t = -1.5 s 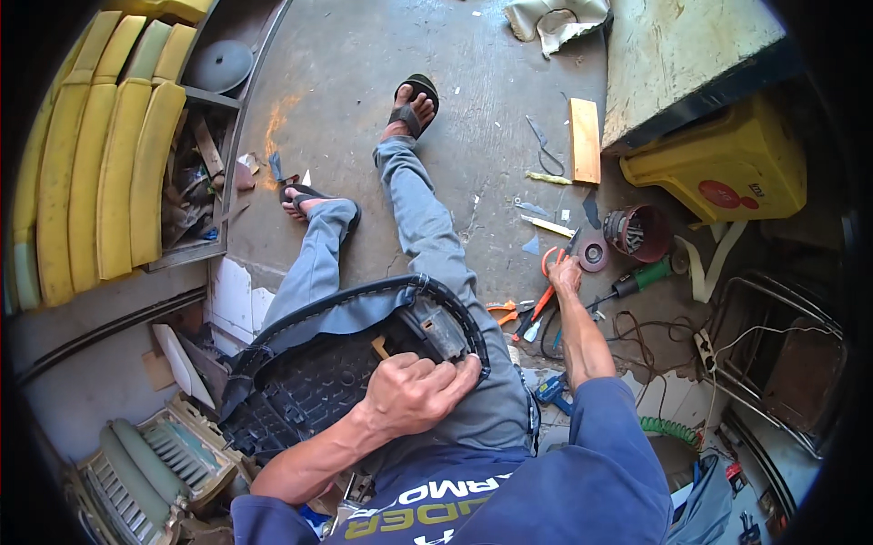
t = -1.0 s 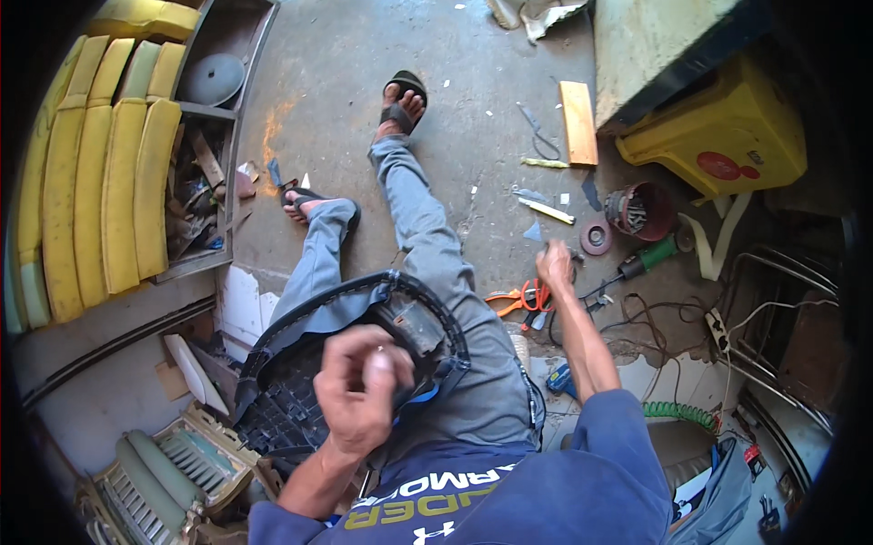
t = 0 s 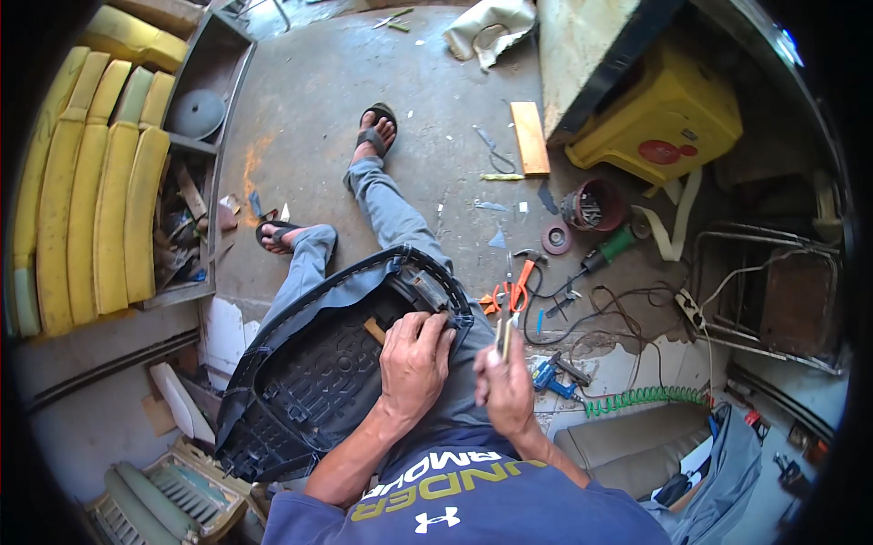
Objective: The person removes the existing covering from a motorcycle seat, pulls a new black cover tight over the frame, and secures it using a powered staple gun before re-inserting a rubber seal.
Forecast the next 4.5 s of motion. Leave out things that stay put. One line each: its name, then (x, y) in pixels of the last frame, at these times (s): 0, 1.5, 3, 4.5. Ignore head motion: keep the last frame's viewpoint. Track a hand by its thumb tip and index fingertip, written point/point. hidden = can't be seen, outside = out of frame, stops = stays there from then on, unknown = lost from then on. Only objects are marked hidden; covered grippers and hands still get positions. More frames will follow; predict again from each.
black motorcycle seat: (334, 368) (339, 382) (374, 408) (343, 402)
yellow-handled knife: (505, 338) (489, 367) (486, 170) (261, 313)
left hand: (449, 335)/(445, 321) (331, 292)/(305, 261) (234, 373)/(239, 372) (245, 335)/(243, 340)
right hand: (495, 351)/(492, 325) (472, 364)/(467, 351) (487, 206)/(479, 234) (271, 321)/(270, 312)

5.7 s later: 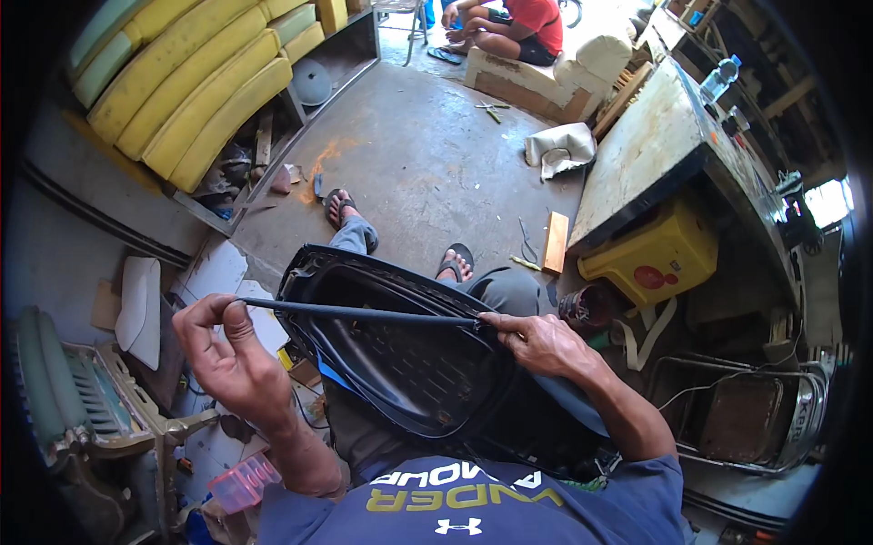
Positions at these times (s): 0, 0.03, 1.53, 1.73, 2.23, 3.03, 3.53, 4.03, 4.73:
black motorcycle seat: (436, 368) (439, 370) (466, 385) (474, 388) (477, 392) (407, 374) (395, 371) (391, 372) (405, 377)
yellow-handled knife: (484, 322) (487, 323) hidden hidden hidden (551, 381) (509, 369) (501, 381) (517, 404)
strip of black seat cover vinyl: (362, 313) (361, 314) (364, 415) (364, 414) (388, 428) (411, 365) (380, 374) (383, 377) (395, 377)
left hand: (235, 299)/(232, 302) (232, 304)/(230, 306) (98, 405)/(96, 385) (91, 399)/(90, 383) (74, 391)/(87, 386) (508, 390)/(489, 364) (479, 389)/(483, 383) (492, 384)/(487, 380) (505, 399)/(500, 398)
right hand: (504, 335)/(485, 317) (508, 338)/(489, 319) (582, 415)/(571, 394) (594, 421)/(582, 400) (612, 437)/(602, 418) (549, 387)/(551, 376) (518, 394)/(512, 365) (515, 397)/(502, 376) (526, 427)/(522, 402)

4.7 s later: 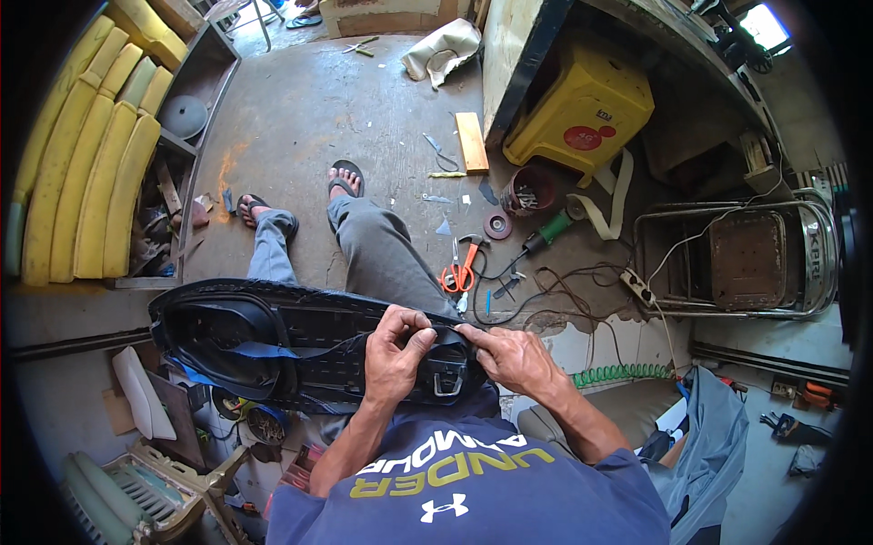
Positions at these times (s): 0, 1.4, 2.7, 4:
black motorcycle seat: (316, 349) (324, 351) (320, 351) (319, 309)
yellow-handled knife: (461, 330) (481, 344) (482, 351) (480, 255)
strip of black seat cover vinyl: (307, 353) (320, 348) (321, 347) (316, 303)
left hand: (432, 332)/(427, 332) (448, 349)/(445, 345) (463, 330)/(455, 332) (461, 219)/(457, 214)
right hand: (481, 351)/(465, 326) (487, 360)/(473, 335) (480, 377)/(481, 353) (472, 279)/(474, 258)

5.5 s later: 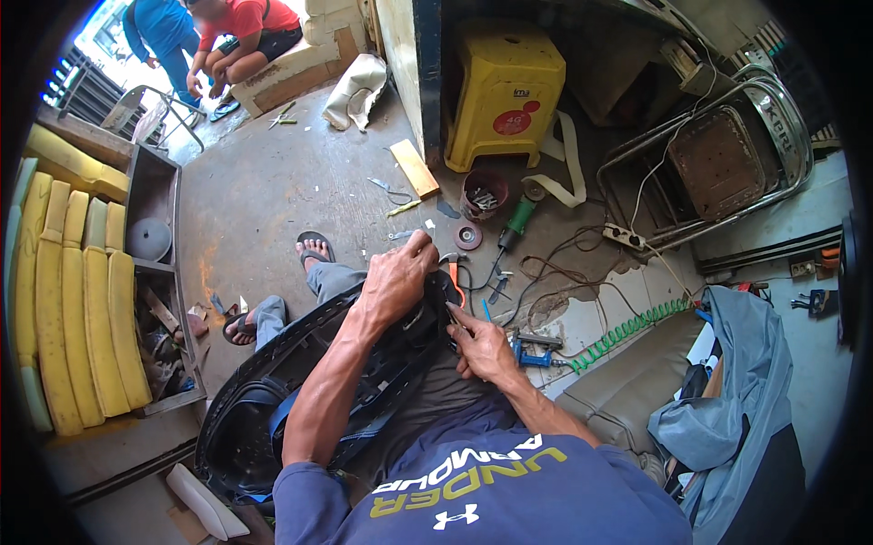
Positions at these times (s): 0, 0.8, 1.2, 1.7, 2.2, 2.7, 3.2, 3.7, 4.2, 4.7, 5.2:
black motorcycle seat: (314, 388) (317, 381) (377, 335) (480, 184) (476, 182) (453, 186) (449, 187) (453, 186) (389, 305) (317, 316) (322, 293)
yellow-handled knife: (457, 319) (461, 372) (607, 269) (562, 290) (562, 290) (562, 290) (562, 290) (562, 290) (562, 290) (562, 290) (554, 305)
white power strip: (625, 237) (625, 237) (625, 237) (623, 236) (621, 249) (617, 267) (618, 265) (616, 242) stops
strip of black seat cover vinyl: (286, 409) (302, 385) hidden hidden hidden hidden hidden hidden hidden hidden (304, 323)
left hand: (427, 265)/(428, 261) (423, 245)/(422, 240) (393, 251)/(391, 245) (513, 227)/(503, 228) (547, 226)/(542, 224) (535, 233)/(525, 229) (534, 236)/(522, 229) (498, 230)/(497, 214) (406, 218)/(400, 215) (289, 202)/(283, 207) (298, 215)/(293, 221)
right hand: (451, 328)/(450, 307) (449, 347)/(460, 323) (593, 268)/(594, 281) (643, 249)/(646, 248) (640, 252)/(642, 263) (635, 263)/(640, 274) (635, 258)/(644, 257) (563, 284)/(563, 285) (439, 316)/(440, 314) (475, 325)/(477, 329) (553, 303)/(561, 310)

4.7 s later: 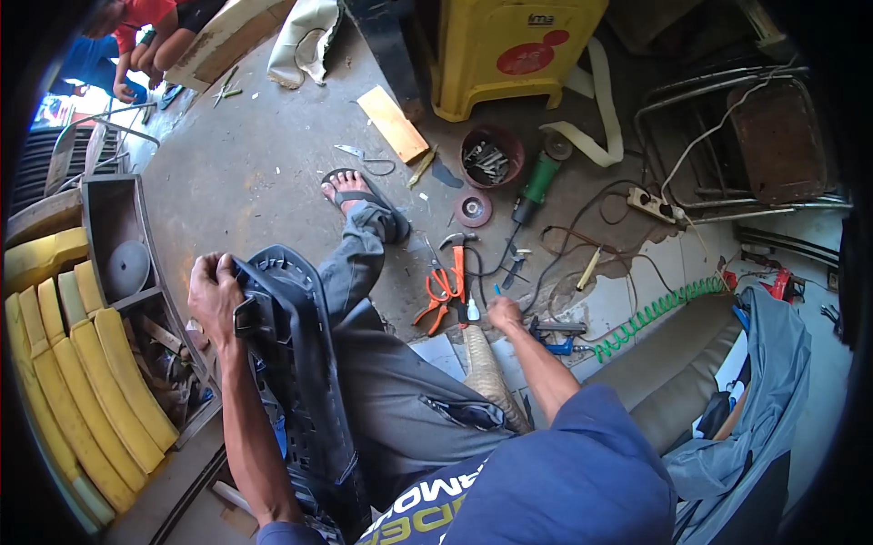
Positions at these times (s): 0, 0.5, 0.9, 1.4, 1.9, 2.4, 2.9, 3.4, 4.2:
black motorcycle seat: (293, 388) (283, 401) (293, 417) (304, 439) (304, 455) (320, 456) (312, 471) (312, 485) (275, 346)
yellow-handled knife: (589, 268) (578, 272) (482, 252) (319, 364) (329, 428) (343, 448) (353, 463) (353, 448) (348, 496)
left hand: (220, 256)/(218, 260) (227, 295)/(226, 297) (311, 310)/(282, 286) (303, 310)/(298, 301) (303, 299)/(295, 292) (322, 280)/(309, 277) (289, 341)/(289, 320) (255, 353)/(256, 338) (168, 326)/(184, 323)
right hand: (488, 304)/(490, 307) (577, 266)/(585, 271) (498, 254)/(486, 258) (345, 349)/(342, 306) (360, 391)/(363, 344) (379, 410)/(391, 359) (388, 421)/(399, 369) (385, 409)/(395, 362) (385, 412)/(369, 394)

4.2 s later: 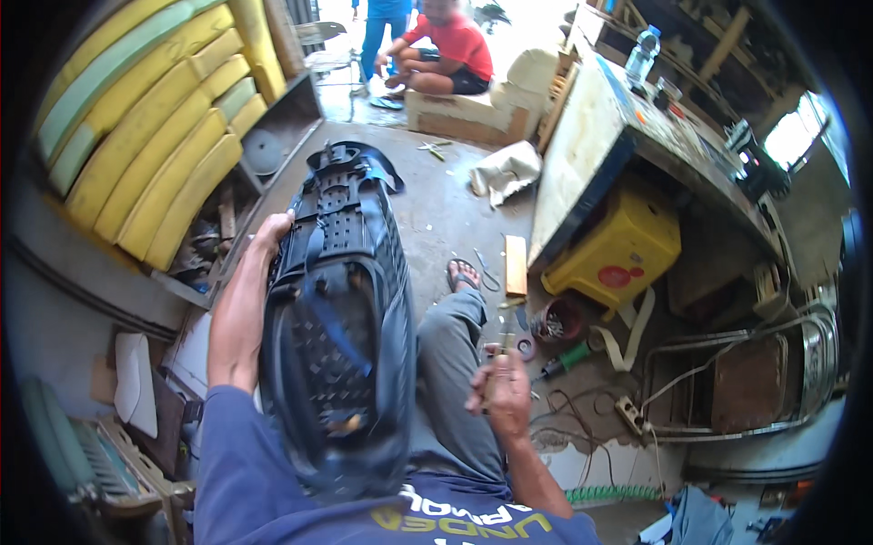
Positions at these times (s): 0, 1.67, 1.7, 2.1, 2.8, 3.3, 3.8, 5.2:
black motorcycle seat: (338, 313) (376, 381) (377, 381) (371, 377) (370, 382) (378, 385) (373, 390) (380, 404)
yellow-handled knife: (496, 361) (339, 272) (338, 273) (318, 289) (382, 317) (413, 331) (384, 331) (443, 328)
strip of black seat cover vinyl: hidden (317, 363) (318, 363) (318, 366) (288, 311) (296, 337) (289, 348) (322, 374)
left hand: (292, 214)/(300, 227) (304, 292)/(302, 281) (304, 293)/(303, 284) (304, 298)/(301, 292) (268, 317)/(258, 306) (253, 349)/(243, 340) (227, 365)/(226, 362) (300, 368)/(289, 343)
right hand: (502, 359)/(486, 351) (349, 280)/(346, 267) (344, 284)/(340, 268) (325, 297)/(321, 289) (391, 320)/(383, 308) (423, 338)/(417, 327) (401, 336)/(392, 330) (459, 348)/(444, 327)

